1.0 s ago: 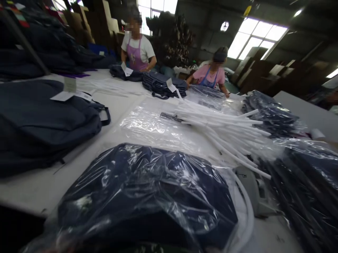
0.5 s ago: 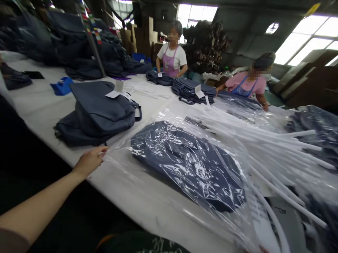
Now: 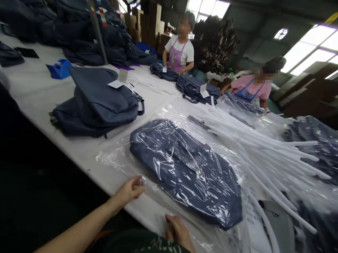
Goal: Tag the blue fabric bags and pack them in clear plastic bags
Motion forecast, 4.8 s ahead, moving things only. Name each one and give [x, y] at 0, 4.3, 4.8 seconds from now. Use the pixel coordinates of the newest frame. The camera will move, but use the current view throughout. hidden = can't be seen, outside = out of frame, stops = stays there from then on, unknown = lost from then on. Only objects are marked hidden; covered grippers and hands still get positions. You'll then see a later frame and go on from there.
blue fabric bag in clear plastic bag: [186, 171] hidden [180, 153]
white foam strip: [267, 225] [267, 225] outside

